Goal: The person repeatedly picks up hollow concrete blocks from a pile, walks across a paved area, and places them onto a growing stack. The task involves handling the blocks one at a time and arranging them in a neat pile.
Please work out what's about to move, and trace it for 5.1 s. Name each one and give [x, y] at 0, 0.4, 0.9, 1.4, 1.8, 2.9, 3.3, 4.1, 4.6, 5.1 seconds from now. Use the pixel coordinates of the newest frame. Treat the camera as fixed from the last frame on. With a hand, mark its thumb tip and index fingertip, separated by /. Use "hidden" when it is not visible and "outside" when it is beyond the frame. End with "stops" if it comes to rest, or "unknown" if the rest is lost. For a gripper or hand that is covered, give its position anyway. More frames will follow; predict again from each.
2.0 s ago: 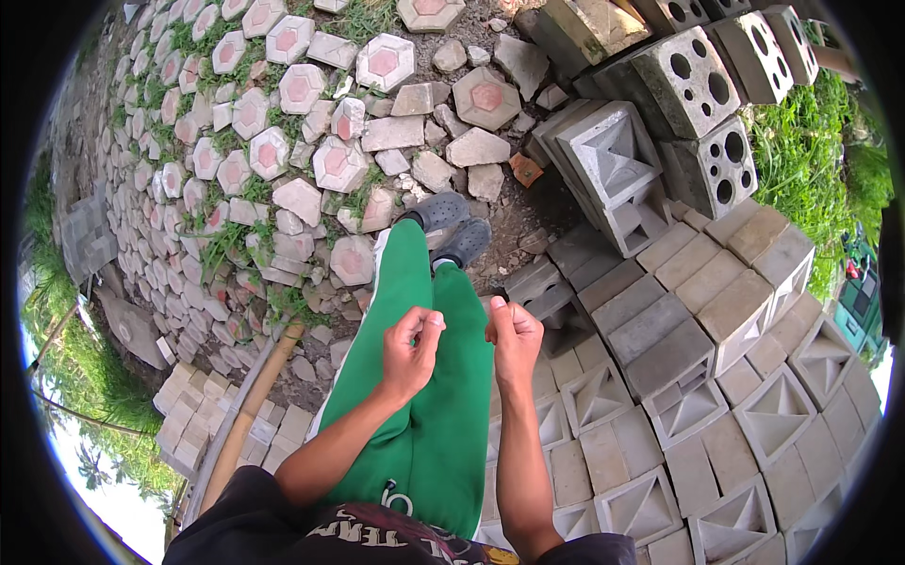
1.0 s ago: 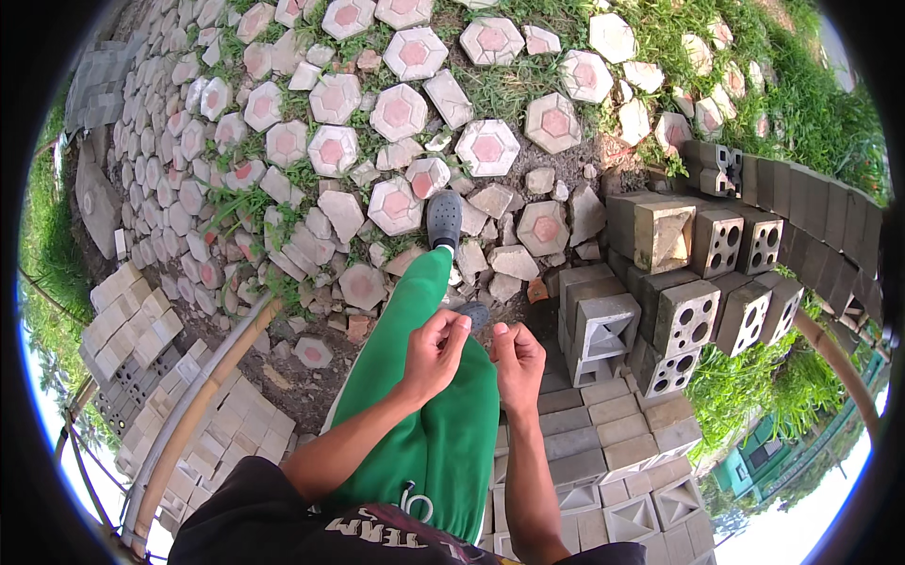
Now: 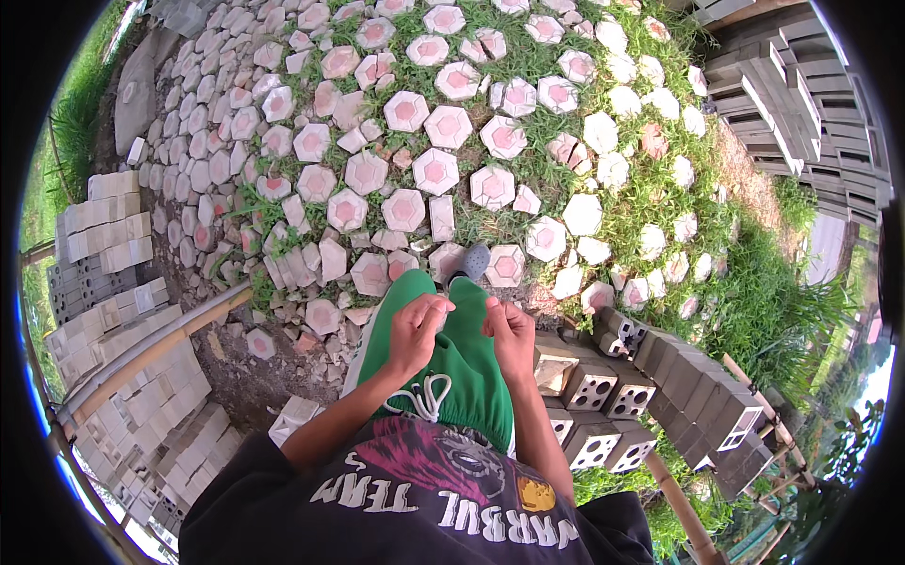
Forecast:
left hand: [441, 304]/[449, 311] [408, 227]/[419, 242] [339, 95]/[350, 101] [312, 41]/[313, 50] outside [185, 7]/[195, 6] [170, 4]/[172, 5] [145, 11]/[142, 17] [126, 28]/[127, 31] [128, 19]/[128, 21]
right hand: [493, 300]/[492, 330] [481, 222]/[486, 253] [393, 76]/[388, 83] [345, 4]/[359, 25] outside outside outside outside [138, 9]/[140, 11] [139, 4]/[140, 5]

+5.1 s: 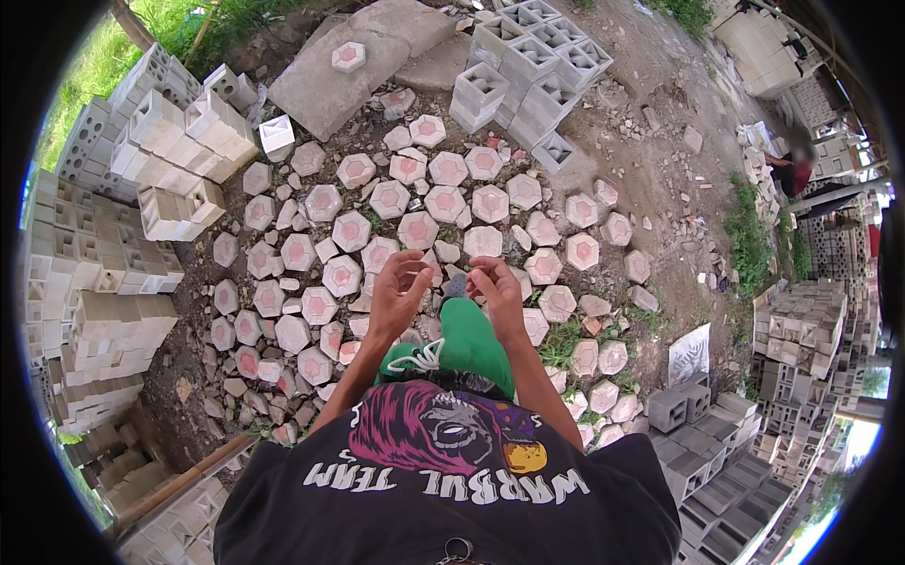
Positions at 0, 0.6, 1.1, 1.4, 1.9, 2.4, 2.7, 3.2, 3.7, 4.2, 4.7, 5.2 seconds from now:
left hand: [429, 272]/[422, 256] [454, 160]/[447, 149] [431, 63]/[429, 56] [426, 52]/[425, 46] [448, 22]/[444, 20] [467, 13]/[465, 12] [477, 3]/[478, 3] [476, 34]/[478, 34] [471, 74]/[473, 66] [466, 85]/[466, 81] [462, 87]/[465, 80] [461, 93]/[456, 86]
right hand: [477, 272]/[473, 262] [495, 162]/[492, 157] [464, 67]/[463, 67] [465, 57]/[466, 57] [481, 27]/[480, 28] [502, 17]/[502, 18] [505, 15]/[506, 19] [507, 39]/[509, 45] [495, 86]/[506, 88] [488, 100]/[501, 105] [486, 100]/[497, 106] [507, 98]/[497, 106]

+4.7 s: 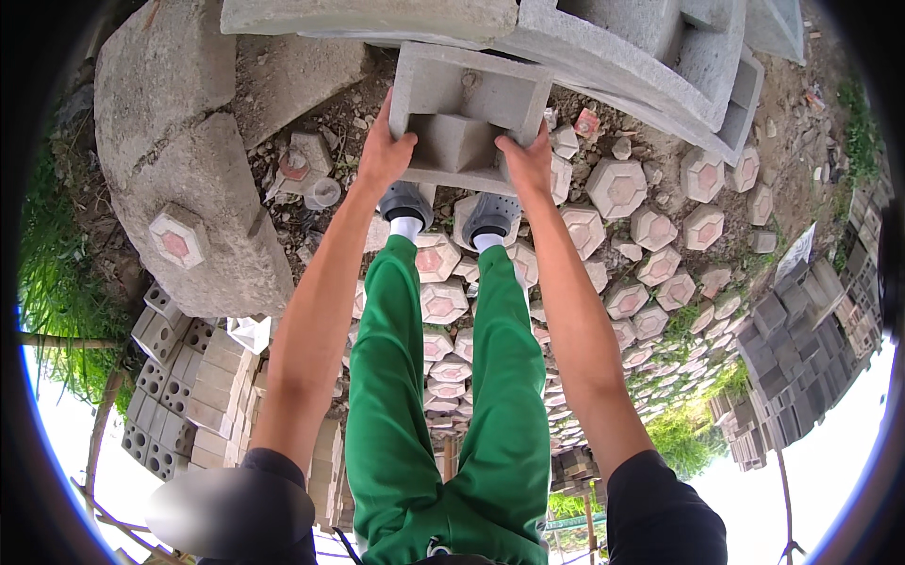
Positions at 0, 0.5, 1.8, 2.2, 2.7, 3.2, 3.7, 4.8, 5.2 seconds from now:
gray square hollow concrete block: [467, 119] [462, 141] [468, 157] [467, 152] [499, 313] outside outside [602, 564] [604, 546]
left hand: [410, 137]/[392, 90] [425, 164]/[389, 130] [388, 126]/[429, 138] [386, 117]/[423, 123] [349, 256]/[427, 247] unknown
right hand: [501, 138]/[528, 113] [558, 112]/[524, 109] [553, 117]/[519, 119] [552, 112]/[527, 118] [647, 298]/[575, 250] [710, 538]/[686, 490] outside/[668, 559] outside/[588, 543] outside/[580, 541]

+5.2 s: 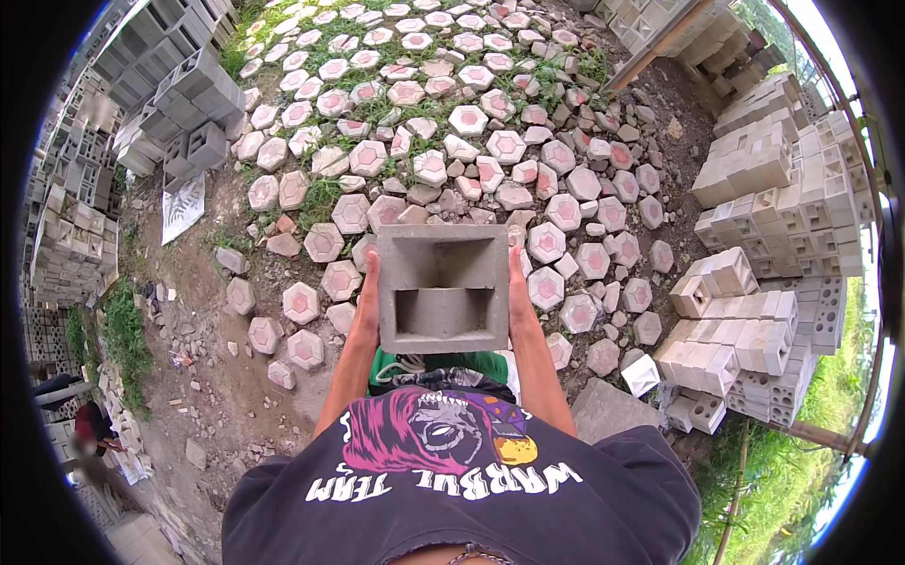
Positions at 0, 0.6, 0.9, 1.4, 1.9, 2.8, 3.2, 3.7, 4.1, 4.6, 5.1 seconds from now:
gray square hollow concrete block: [443, 290] [405, 191] [409, 156] [424, 71] [426, 40] outside outside outside outside outside outside
left hand: [370, 245]/[397, 249] [341, 154]/[370, 174] [347, 125]/[373, 146] [368, 40]/[392, 64] [373, 11]/[395, 33] outside outside outside outside outside outside
right hand: [521, 243]/[481, 245] [484, 147]/[450, 160] [480, 112]/[447, 129] [486, 41]/[453, 59] [483, 15]/[454, 34] outside outside outside outside outside outside

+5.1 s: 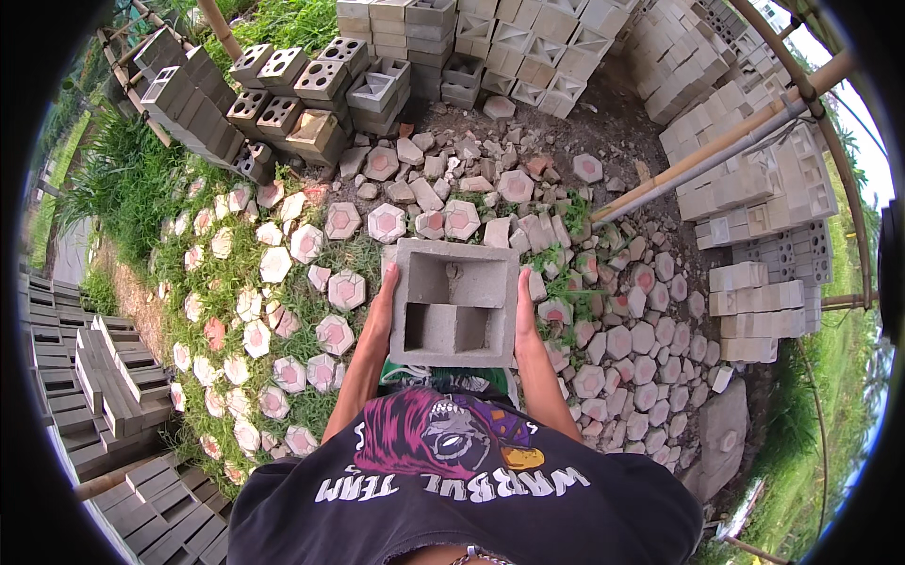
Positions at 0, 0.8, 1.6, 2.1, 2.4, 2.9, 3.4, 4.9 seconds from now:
gray square hollow concrete block: [454, 302] [484, 145] [505, 84] [497, 54] [491, 73] [509, 68] [489, 59] [472, 70]
left hand: [391, 265]/[407, 276] [444, 99]/[447, 126] [466, 74]/[471, 100] [458, 64]/[465, 85] [457, 78]/[461, 98] [480, 68]/[481, 90] [462, 62]/[465, 82] [455, 58]/[452, 67]
right hand: [529, 263]/[497, 263] [543, 129]/[521, 141] [554, 91]/[538, 107] unknown

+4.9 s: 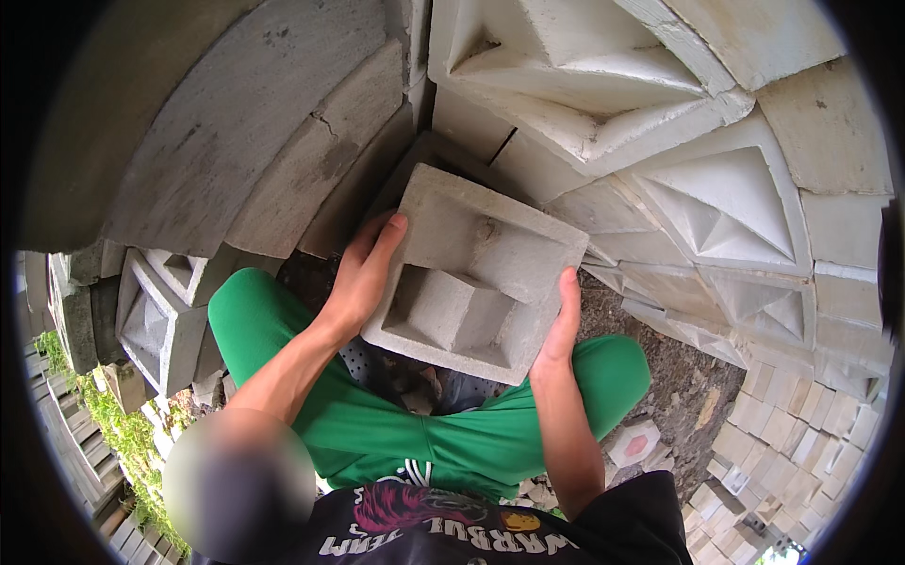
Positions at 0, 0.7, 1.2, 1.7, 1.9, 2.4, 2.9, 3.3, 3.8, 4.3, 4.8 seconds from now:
gray square hollow concrete block: [474, 274] [474, 270] [465, 254] [463, 254] [461, 227] [455, 217] [451, 216] [455, 215] [500, 238] stops
left hand: [399, 216]/[396, 220] [338, 315]/[371, 291] [326, 275]/[363, 255] [343, 276]/[376, 246] [340, 248]/[372, 221] [348, 242]/[372, 216] [348, 234]/[376, 210] [385, 306]/[397, 300] [538, 512]/[519, 526] unknown
right hand: [574, 271]/[539, 253] [587, 270]/[557, 254] [585, 291]/[546, 259] [586, 288]/[544, 250] [581, 268]/[544, 234] [574, 251]/[533, 221] [555, 244]/[532, 220] [527, 291]/[494, 274] [554, 482]/[511, 463] unknown

